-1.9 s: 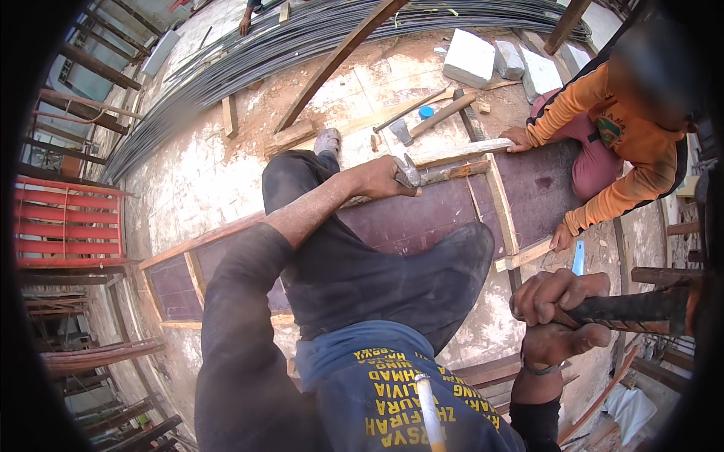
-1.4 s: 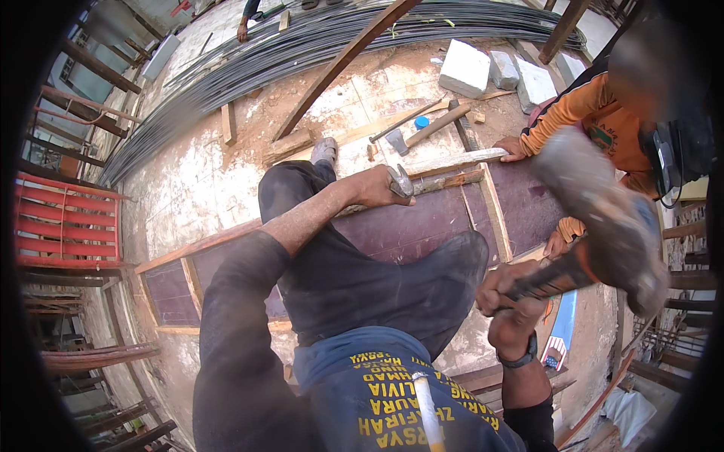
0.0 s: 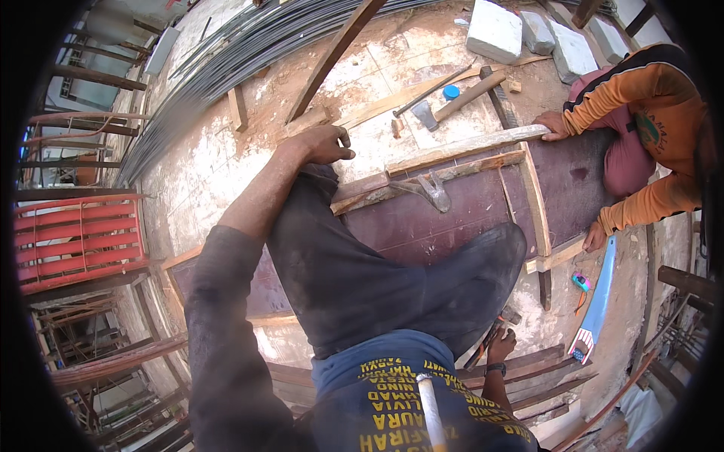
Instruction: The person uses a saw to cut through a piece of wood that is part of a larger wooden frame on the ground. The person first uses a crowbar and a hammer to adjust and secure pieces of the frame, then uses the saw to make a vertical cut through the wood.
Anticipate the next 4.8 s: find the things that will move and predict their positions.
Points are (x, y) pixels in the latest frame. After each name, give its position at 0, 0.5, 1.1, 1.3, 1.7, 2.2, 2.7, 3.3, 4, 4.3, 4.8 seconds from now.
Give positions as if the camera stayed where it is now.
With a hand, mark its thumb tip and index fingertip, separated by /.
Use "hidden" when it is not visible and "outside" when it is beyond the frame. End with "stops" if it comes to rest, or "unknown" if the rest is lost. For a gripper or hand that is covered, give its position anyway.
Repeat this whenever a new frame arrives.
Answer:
hammer with black and orange handle: (499, 328) hidden hidden hidden hidden hidden hidden hidden hidden hidden (482, 328)
hooked steel crowbar: (421, 189) (419, 191) (427, 189) (437, 172) (441, 163) (443, 209) (448, 202) (446, 190) (433, 181) (405, 150) (322, 168)
left hand: (341, 161)/(332, 150) (376, 173)/(371, 183) (367, 182)/(351, 185) (366, 182)/(350, 181) (361, 176)/(347, 185) (362, 174)/(349, 183) (367, 175)/(354, 185) (368, 177)/(353, 186) (347, 160)/(345, 168) (409, 178)/(409, 174) (405, 178)/(366, 193)
right hand: (502, 321)/(504, 323) (415, 139)/(409, 164) (420, 158)/(426, 174) (457, 133)/(457, 156) (475, 119)/(474, 135) (473, 209)/(467, 219) (499, 180)/(490, 194) (489, 156)/(481, 168) (470, 134)/(459, 146) (449, 137)/(424, 128) (469, 333)/(479, 337)

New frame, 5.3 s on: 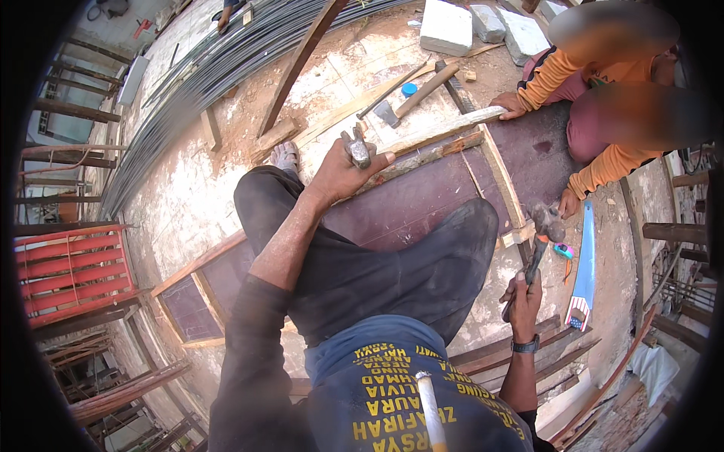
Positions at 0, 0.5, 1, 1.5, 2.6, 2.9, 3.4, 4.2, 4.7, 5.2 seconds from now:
hammer with black and orange handle: (536, 255) (406, 196) (393, 225) (381, 223) (394, 228) hidden hidden (398, 264) (521, 315) (490, 326)
hooked steel crowbar: (358, 151) (372, 148) (371, 147) (363, 151) (352, 158) (362, 164) (358, 163) (343, 166) (339, 184) (323, 179)
left hand: (388, 159)/(362, 173) (402, 155)/(386, 155) (401, 171)/(389, 155) (401, 176)/(389, 149) (383, 182)/(364, 181) (380, 184)/(356, 186) (380, 188)/(356, 185) (366, 183)/(356, 176) (340, 167)/(334, 190) (350, 183)/(348, 166)
right hand: (519, 273)/(515, 276) (460, 234)/(458, 236) (467, 235)/(461, 241) (471, 252)/(466, 253) (463, 222)/(457, 243) (652, 323)/(592, 270) unknown

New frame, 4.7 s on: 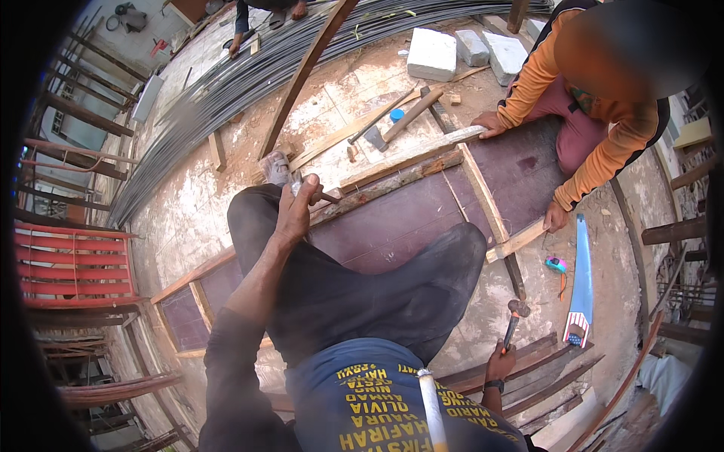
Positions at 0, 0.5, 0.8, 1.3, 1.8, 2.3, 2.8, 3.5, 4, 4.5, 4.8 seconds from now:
hammer with black and orange handle: (510, 330) (481, 342) stops
hooked steel crowbar: (311, 192) (299, 188) (304, 182) (285, 200) (287, 185) (287, 174) (270, 206) (305, 245) (279, 221) (297, 233) (322, 250)
left hand: (312, 176)/(309, 198) (320, 190)/(323, 178) (296, 155)/(320, 165) (283, 200)/(282, 207) (305, 199)/(301, 215) (303, 204)/(300, 216) (304, 202)/(298, 218) stops
right hand: (501, 340)/(502, 349) (501, 270)/(507, 265) (279, 180)/(284, 151) (277, 170)/(288, 176) (272, 140)/(285, 143) (260, 117)/(267, 124) (257, 163)/(266, 163) (321, 280)/(320, 275) (287, 202)/(284, 200) (317, 254)/(316, 251) (337, 299)/(339, 299)

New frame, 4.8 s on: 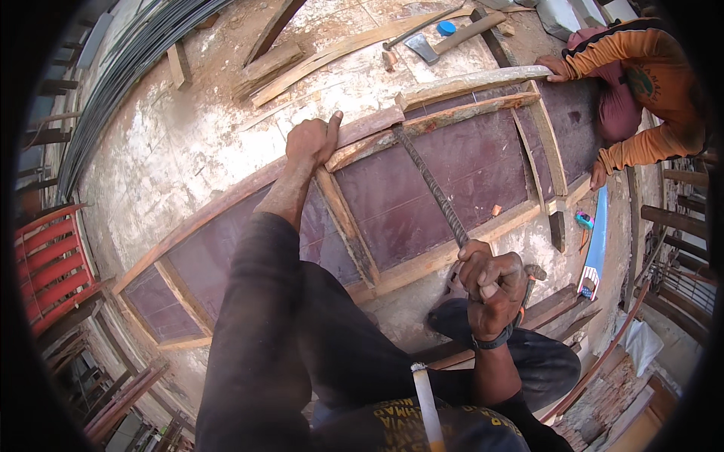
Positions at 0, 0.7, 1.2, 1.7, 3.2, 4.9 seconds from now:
hooked steel crowbar: (439, 199) (425, 145) (420, 123) (434, 170) (383, 58) (415, 162)
right hand: (486, 283)/(482, 280) (504, 109)/(494, 95) (490, 51)/(475, 49) (493, 190)/(479, 181) outside (440, 143)/(447, 183)

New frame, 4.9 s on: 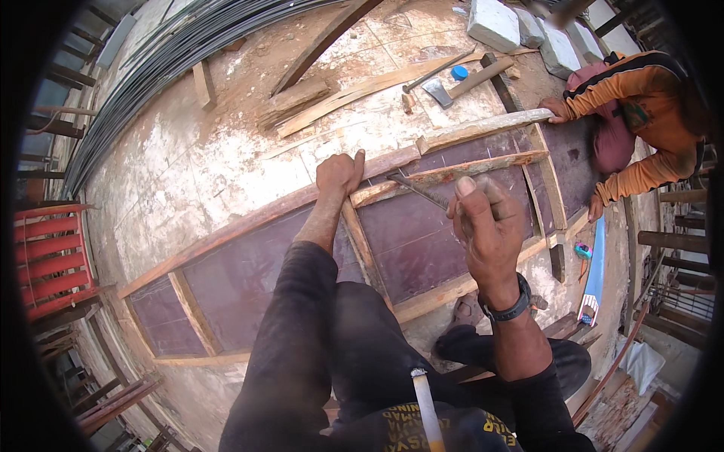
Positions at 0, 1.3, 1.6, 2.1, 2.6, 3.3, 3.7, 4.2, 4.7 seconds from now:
hooked steel crowbar: (436, 201) (563, 347) (542, 341) (524, 336) (529, 333) (529, 333) (529, 333) (555, 304) (514, 283)
rough wooden batten with nails: (441, 175) (494, 192) (491, 195) (489, 212) (539, 229) (566, 374) (574, 314) stops
left hand: (361, 152)/(345, 169) (395, 229)/(389, 196) (391, 232)/(388, 194) (388, 254)/(389, 242) (429, 296)/(444, 264) (475, 274)/(488, 261) (453, 192)/(457, 165) (512, 328)/(512, 297) (520, 292)/(504, 288)
right hand: (460, 186)/(463, 219) (553, 359)/(550, 371) (531, 350)/(528, 359) (505, 331)/(504, 339) (499, 310)/(507, 289) (513, 382)/(529, 394) (514, 339)/(516, 346) (543, 309)/(536, 305) (517, 275)/(541, 263)

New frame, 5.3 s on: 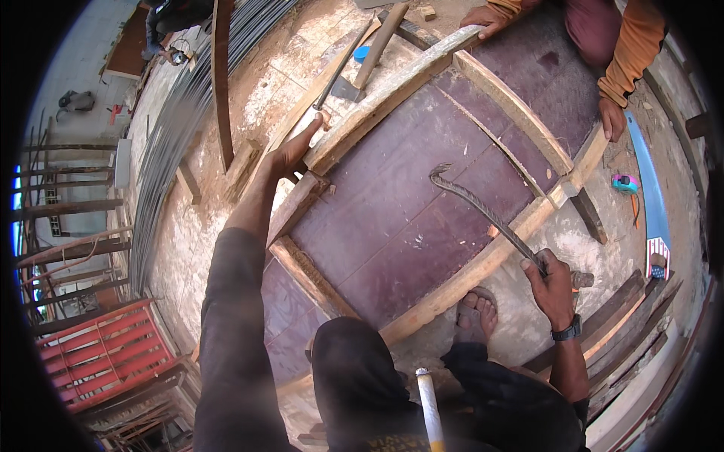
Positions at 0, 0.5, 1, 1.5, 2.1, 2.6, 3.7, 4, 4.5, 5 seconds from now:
hooked steel crowbar: (496, 221) (477, 195) (478, 135) (479, 123) (472, 153) (443, 159) (407, 163) (398, 159) (387, 156) (381, 152)
left hand: (321, 115)/(315, 136) (333, 124)/(316, 155) (343, 140)/(319, 166) (342, 141)/(324, 171) (347, 133)/(335, 167) (344, 136)/(333, 177) (341, 139)/(334, 177) (342, 139)/(332, 179) (343, 139)/(333, 177) (350, 137)/(342, 168)
right hand: (523, 262)/(537, 269) (514, 250)/(517, 255) (520, 172)/(528, 191) (517, 154)/(529, 177) (506, 194)/(500, 228) (462, 220)/(450, 251) (382, 230)/(362, 248) (351, 221)/(344, 239) (342, 209)/(327, 220) (327, 180)/(331, 195)

